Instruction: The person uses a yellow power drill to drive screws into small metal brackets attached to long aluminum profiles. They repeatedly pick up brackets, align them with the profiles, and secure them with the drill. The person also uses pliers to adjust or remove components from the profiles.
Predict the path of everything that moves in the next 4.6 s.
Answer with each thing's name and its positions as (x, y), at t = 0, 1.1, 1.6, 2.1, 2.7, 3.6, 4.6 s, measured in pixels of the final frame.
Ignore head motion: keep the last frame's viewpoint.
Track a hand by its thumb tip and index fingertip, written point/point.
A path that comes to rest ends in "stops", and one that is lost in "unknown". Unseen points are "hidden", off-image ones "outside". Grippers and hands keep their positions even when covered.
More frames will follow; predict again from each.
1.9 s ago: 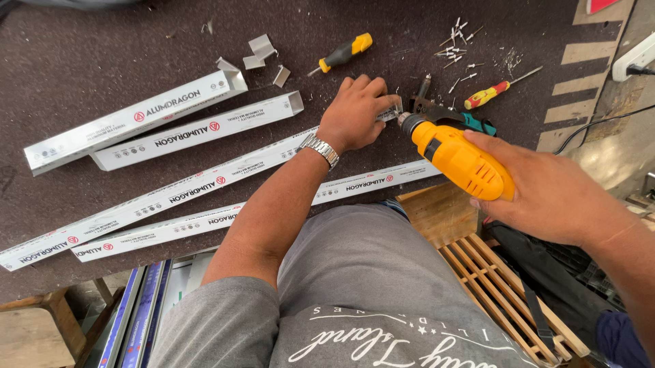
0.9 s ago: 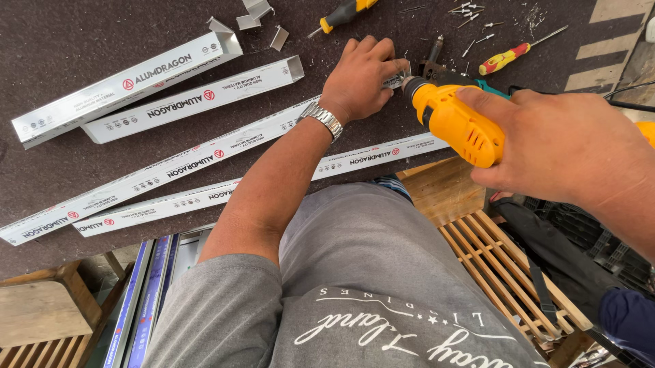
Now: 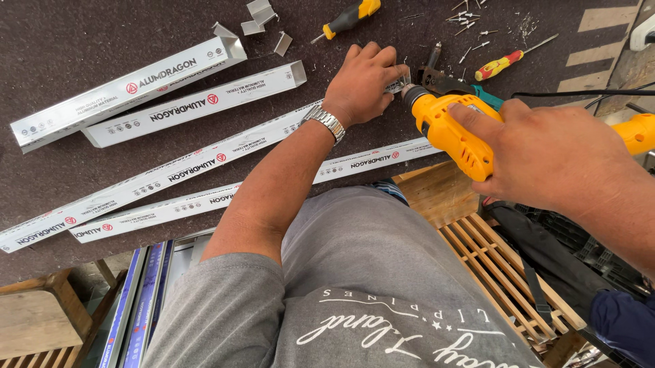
yellow power drill: (461, 131) (465, 146) (466, 141) (438, 157) (441, 147) (586, 110) (573, 135)
long white aluminum profile: (196, 167) (197, 164) (201, 163) (201, 164) (209, 166) (276, 156) (295, 149)
left hand: (388, 98)/(405, 71) (387, 93)/(404, 67) (388, 95)/(407, 69) (388, 100)/(405, 74) (390, 101)/(408, 75) (385, 67)/(382, 65) (397, 110)/(396, 97)
right hand: (488, 195)/(463, 106) (480, 196)/(450, 129) (486, 181)/(446, 132) (431, 199)/(456, 137) (441, 190)/(457, 120) (550, 134)/(623, 105) (510, 140)/(517, 132)

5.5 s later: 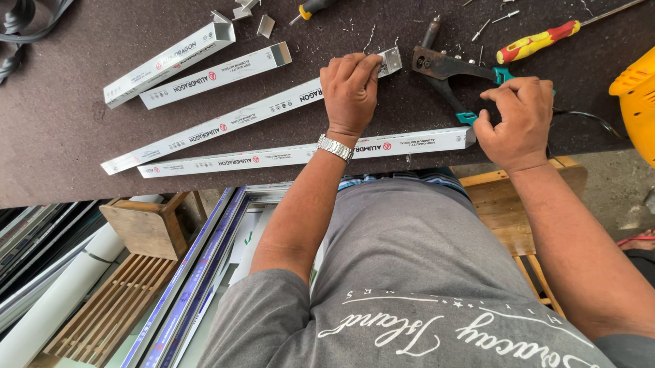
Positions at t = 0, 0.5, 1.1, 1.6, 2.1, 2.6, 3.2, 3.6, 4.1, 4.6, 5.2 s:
long white aluminum profile: (251, 114) (252, 115) (256, 118) (265, 117) (265, 121) (265, 117) (261, 118) (265, 119) (270, 119) (263, 122) (271, 126)
left hand: (378, 65)/(379, 59) (380, 66)/(379, 60) (377, 77)/(379, 73) (374, 77)/(377, 72) (380, 90)/(378, 76) (378, 75)/(374, 62) (384, 93)/(381, 84) (391, 94)/(383, 76) (389, 90)/(384, 80) (388, 91)/(381, 85) (392, 96)/(385, 81)
right hand: (490, 116)/(488, 105) (493, 117)/(489, 107) (491, 106)/(491, 95) (435, 91)/(435, 76) (438, 90)/(438, 81) (438, 87)/(437, 71) (400, 95)/(396, 62) (398, 96)/(396, 60) (400, 92)/(399, 64) (400, 94)/(397, 68) (400, 95)/(399, 71)

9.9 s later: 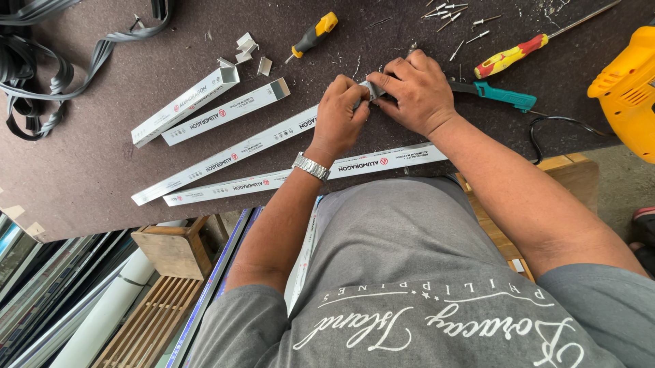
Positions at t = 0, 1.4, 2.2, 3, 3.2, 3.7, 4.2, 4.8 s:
hand riveter with teal handles: (471, 88) (471, 88) (471, 88) (471, 88) (471, 88) (471, 88) (454, 82) (606, 163)
left hand: (367, 103)/(365, 101) (367, 93)/(356, 91) (364, 88)/(355, 86) (357, 85)/(352, 80) (343, 97)/(338, 95) (334, 95)/(334, 95) (321, 69)/(325, 63) (444, 38)/(442, 28)
right hand: (376, 99)/(373, 79) (380, 101)/(374, 80) (379, 101)/(375, 79) (378, 97)/(376, 75) (379, 99)/(377, 80) (396, 95)/(393, 69) (458, 114)/(467, 64) (566, 171)/(573, 156)

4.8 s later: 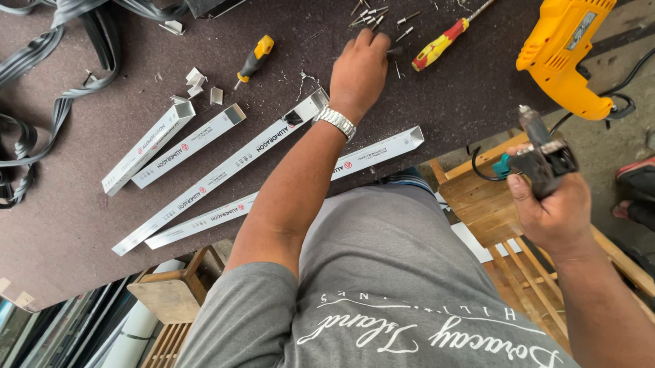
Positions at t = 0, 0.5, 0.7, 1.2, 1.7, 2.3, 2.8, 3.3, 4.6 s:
hand riveter with teal handles: (540, 164) (577, 88) (502, 103) (357, 158) (347, 167) (326, 176) (313, 134) (311, 123) (318, 114)
long white aluminum profile: (225, 171) (225, 171) (225, 171) (225, 171) (225, 171) (225, 171) (208, 187) (207, 187) (204, 191)
small silver blind rivet: hidden (340, 64) (317, 99) (311, 124) (305, 138) (300, 144) (297, 99) hidden hidden
left hand: (385, 56)/(381, 47) (330, 72)/(332, 66) (304, 97)/(319, 97) (297, 120)/(311, 122) (291, 131)/(303, 134) (287, 143)/(302, 141) (285, 112)/(282, 94) (291, 112)/(282, 88) (288, 109)/(281, 85)
right hand: (508, 174)/(513, 159) (547, 157)/(562, 116) (500, 146)/(521, 101) (368, 173)/(375, 155) (357, 182)/(364, 170) (329, 198)/(344, 185) (313, 136)/(321, 139) (309, 123)/(321, 123) (315, 123)/(336, 116)

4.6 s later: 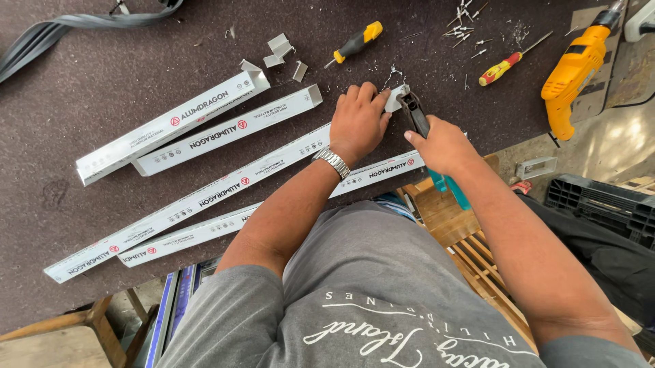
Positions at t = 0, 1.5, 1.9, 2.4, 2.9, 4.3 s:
hand riveter with teal handles: (424, 130) (417, 128) (417, 128) (414, 140) (414, 141) (462, 116)
long white aluminum profile: (237, 184) (237, 183) (233, 189) (228, 196) (226, 196) (241, 188)
right hand: (409, 136)/(424, 134) (401, 134)/(410, 132) (403, 143)/(412, 144) (406, 160)/(408, 154) (413, 161)/(414, 136) (447, 133)/(463, 128)

